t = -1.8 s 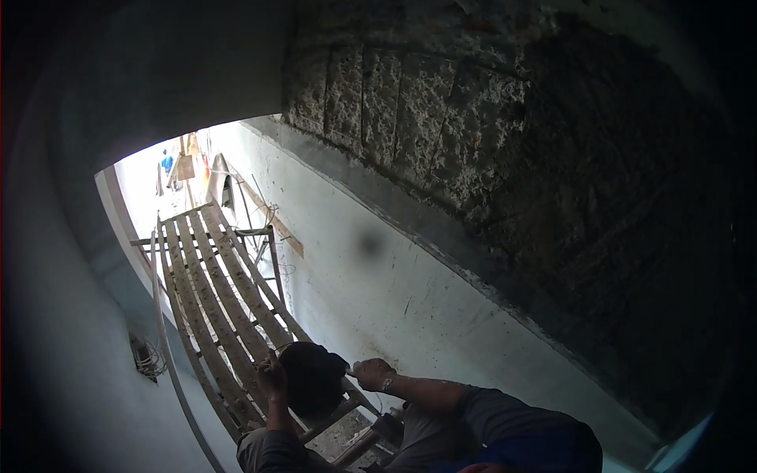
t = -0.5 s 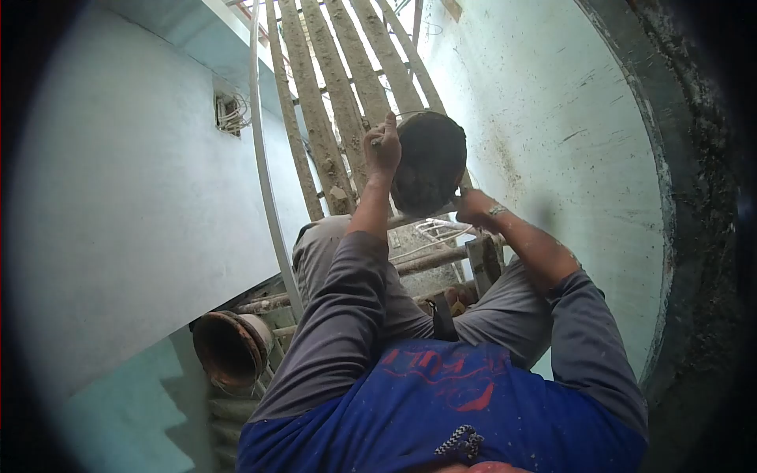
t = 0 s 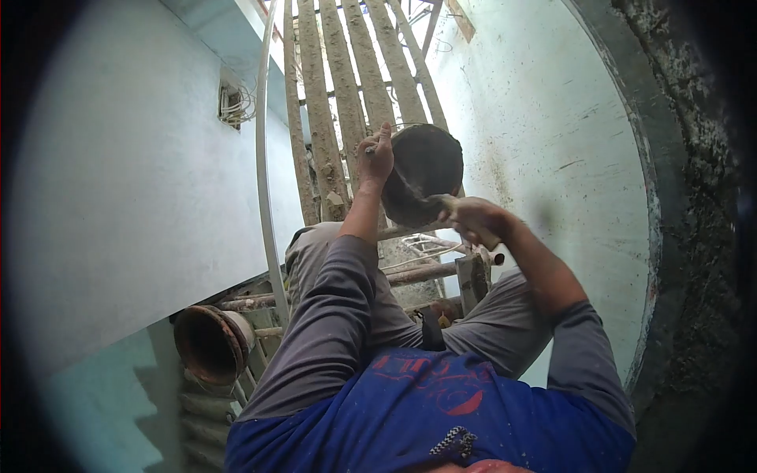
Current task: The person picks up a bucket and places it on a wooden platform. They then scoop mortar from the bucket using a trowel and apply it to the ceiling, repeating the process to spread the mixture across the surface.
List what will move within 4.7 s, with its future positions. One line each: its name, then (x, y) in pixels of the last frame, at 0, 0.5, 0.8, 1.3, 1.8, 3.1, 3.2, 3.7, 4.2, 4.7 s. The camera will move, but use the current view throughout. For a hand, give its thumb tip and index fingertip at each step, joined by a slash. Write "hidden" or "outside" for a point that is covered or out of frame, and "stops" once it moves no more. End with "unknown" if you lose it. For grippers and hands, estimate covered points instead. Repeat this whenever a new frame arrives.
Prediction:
wooden-handled trowel: (428, 200) (444, 202) (429, 216) (440, 202) (457, 176) (443, 201) (451, 201) (700, 118) hidden hidden
left hand: (386, 126)/(387, 148) (394, 123)/(395, 145) (394, 126)/(395, 148) (391, 125)/(392, 144) (390, 126)/(392, 145) (390, 134)/(386, 129) (389, 134)/(393, 125) (392, 123)/(396, 143) (389, 122)/(392, 140) (394, 125)/(397, 144)
right hand: (460, 214)/(448, 218) (458, 213)/(458, 207) (442, 234)/(444, 231) (472, 224)/(465, 225) (492, 194)/(489, 188) (473, 237)/(473, 227) (488, 240)/(495, 229) (731, 250)/(732, 228) unknown

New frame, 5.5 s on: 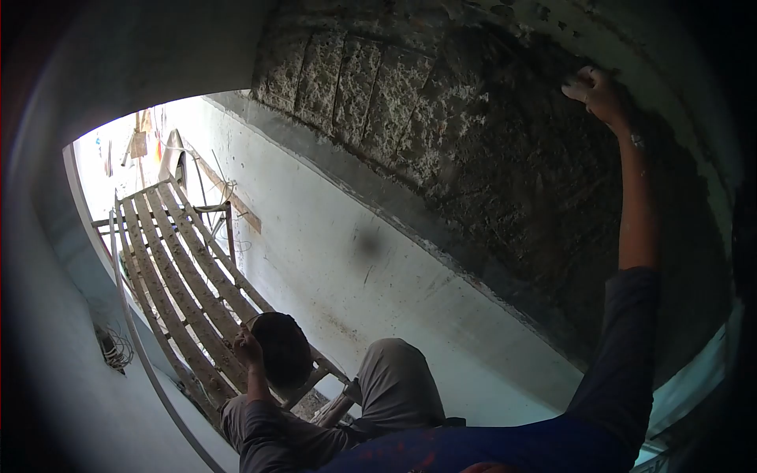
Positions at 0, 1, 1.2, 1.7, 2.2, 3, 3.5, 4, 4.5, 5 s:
wooden-handled trowel: (550, 73) (486, 79) (518, 76) (561, 73) (536, 43) (311, 347) (308, 334) (302, 368) (307, 372) (319, 334)
left hand: (242, 324)/(250, 339) (242, 324)/(251, 339) (243, 325)/(251, 338) (242, 325)/(251, 339) (244, 326)/(253, 340) (246, 328)/(254, 339) (249, 333)/(257, 350) (250, 336)/(260, 353) (238, 337)/(250, 349) (235, 334)/(246, 350)
right hand: (568, 85)/(579, 84) (504, 96)/(517, 85) (537, 93)/(548, 83) (581, 86)/(593, 83) (565, 65)/(572, 78) (327, 351)/(323, 347) (324, 335)/(322, 333) (313, 372)/(310, 369) (321, 377)/(318, 368) (359, 338)/(358, 332)

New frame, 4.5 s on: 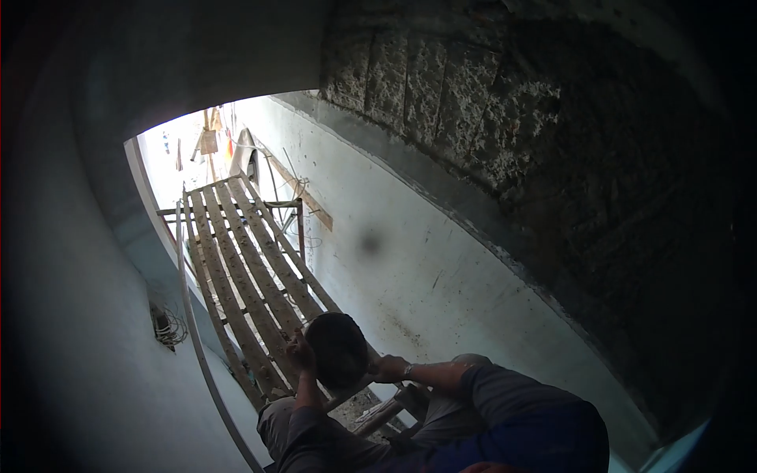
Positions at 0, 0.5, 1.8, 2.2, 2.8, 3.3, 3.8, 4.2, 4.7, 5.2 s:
wooden-handled trowel: (360, 372) (377, 336) (514, 57) (532, 52) (558, 21) (608, 36) (373, 338) (357, 352) (360, 346) (354, 370)
right hand: (373, 379)/(372, 370) (418, 344)/(418, 338) (529, 73)/(539, 69) (547, 63)/(558, 58) (585, 34)/(594, 37) (620, 56)/(632, 58) (399, 345)/(397, 338) (369, 359)/(370, 355) (370, 354)/(371, 349) (357, 372)/(355, 368)

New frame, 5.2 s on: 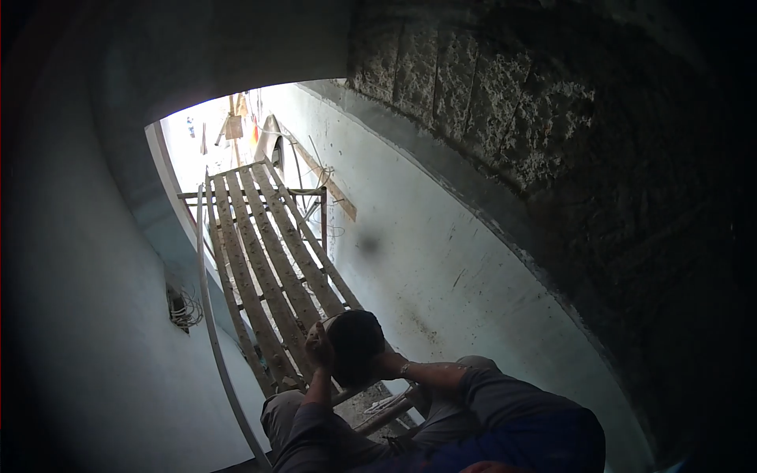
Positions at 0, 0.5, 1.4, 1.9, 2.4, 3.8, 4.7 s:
wooden-handled trowel: (367, 365) (374, 348) (596, 21) (518, 39) (550, 34) (672, 62) (659, 56)
left hand: (317, 325)/(324, 342) (308, 323)/(317, 336) (310, 323)/(312, 327) (310, 320)/(315, 327) (309, 319)/(317, 326) (312, 318)/(317, 327) (311, 323)/(311, 317)
right hand: (370, 369)/(368, 364) (409, 364)/(408, 352) (596, 22)/(597, 29) (528, 52)/(541, 42) (564, 47)/(577, 39) (692, 89)/(696, 93) (679, 75)/(686, 83)

